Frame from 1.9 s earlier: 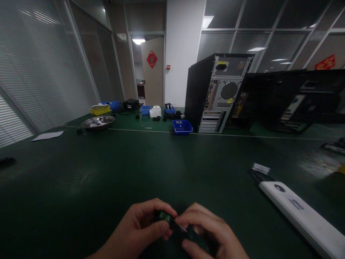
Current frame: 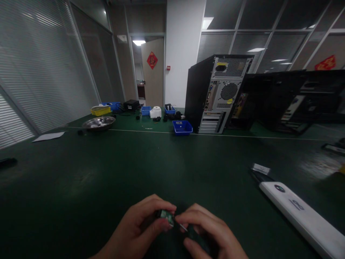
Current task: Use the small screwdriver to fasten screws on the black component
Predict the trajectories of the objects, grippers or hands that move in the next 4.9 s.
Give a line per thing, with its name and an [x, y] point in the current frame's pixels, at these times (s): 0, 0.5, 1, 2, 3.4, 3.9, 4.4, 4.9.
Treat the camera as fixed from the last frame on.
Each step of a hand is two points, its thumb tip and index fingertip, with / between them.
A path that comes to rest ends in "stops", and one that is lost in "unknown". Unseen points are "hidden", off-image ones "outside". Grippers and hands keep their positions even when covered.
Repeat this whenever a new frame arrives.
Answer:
small black component with green circuit board: [166, 216] [166, 218] [170, 220] [176, 224] [170, 221] [168, 219] [162, 211] [164, 218]
small screwdriver with dark green handle: [192, 234] [191, 235] [192, 226] [204, 225] [198, 238] [198, 237] [195, 230] [197, 239]
left hand: [169, 220]/[178, 213] [167, 210]/[173, 213] [173, 243]/[180, 245] [177, 254]/[178, 219] [174, 215]/[177, 213] [169, 213]/[174, 212] [169, 218]/[173, 209] [171, 226]/[176, 218]
right hand: [188, 241]/[173, 228] [188, 240]/[173, 226] [190, 231]/[178, 217] [188, 237]/[183, 219] [189, 243]/[181, 220] [191, 242]/[179, 223] [191, 234]/[175, 220] [188, 238]/[168, 225]

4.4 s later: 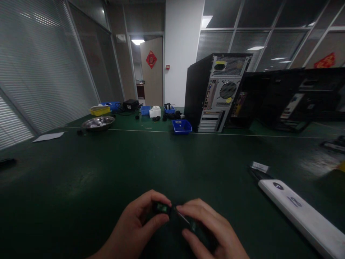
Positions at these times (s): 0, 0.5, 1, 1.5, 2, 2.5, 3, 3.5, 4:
small black component with green circuit board: [162, 209] [164, 216] [164, 217] [160, 208] [165, 213] [168, 214] [165, 215] [167, 221] [167, 217]
small screwdriver with dark green handle: [194, 227] [196, 236] [196, 238] [191, 230] [191, 232] [192, 231] [192, 230] [193, 235] [193, 234]
left hand: [169, 216]/[172, 207] [170, 224]/[175, 216] [173, 229]/[174, 217] [170, 216]/[167, 203] [173, 230]/[172, 207] [173, 229]/[178, 202] [167, 220]/[182, 212] [168, 224]/[183, 216] [170, 220]/[180, 213]
right hand: [189, 231]/[174, 217] [187, 235]/[168, 222] [185, 237]/[166, 223] [188, 235]/[172, 215] [187, 240]/[173, 219] [187, 236]/[170, 221] [187, 232]/[171, 220] [186, 237]/[169, 227] [186, 237]/[172, 229]

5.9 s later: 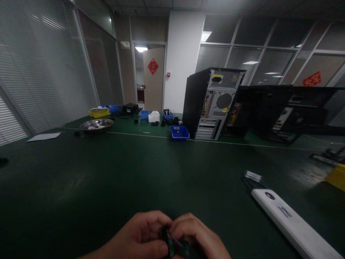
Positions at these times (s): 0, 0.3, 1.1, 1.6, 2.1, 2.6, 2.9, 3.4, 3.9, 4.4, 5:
small black component with green circuit board: [168, 243] [168, 244] [167, 246] [160, 249] [160, 228] [155, 226] [157, 225] [157, 224] [157, 229] [158, 228] [158, 231]
small screwdriver with dark green handle: [186, 249] [186, 250] [186, 253] outside outside [189, 255] [186, 243] [185, 247] [187, 252] [186, 251] [184, 250]
left hand: [172, 251]/[179, 237] [171, 251]/[176, 234] [174, 255]/[177, 233] outside/[180, 240] [165, 223]/[174, 211] [161, 213]/[171, 209] [162, 214]/[172, 217] [164, 232]/[168, 222] [165, 239]/[171, 229] [165, 238]/[170, 225] [168, 243]/[161, 216]
right hand: outside/[172, 244] [176, 256]/[170, 245] [179, 258]/[171, 251] outside outside/[161, 251] [178, 257]/[166, 247] [180, 251]/[167, 231] [177, 248]/[163, 233] [177, 252]/[162, 237] [178, 250]/[163, 235] [176, 255]/[162, 241]

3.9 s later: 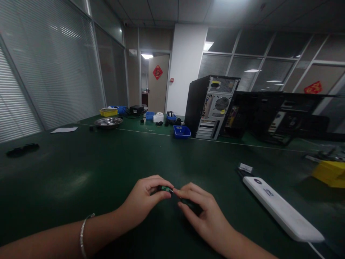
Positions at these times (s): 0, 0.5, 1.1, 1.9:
left hand: [171, 195]/[176, 190] [172, 194]/[175, 186] [174, 195]/[168, 181] [172, 192]/[175, 180]

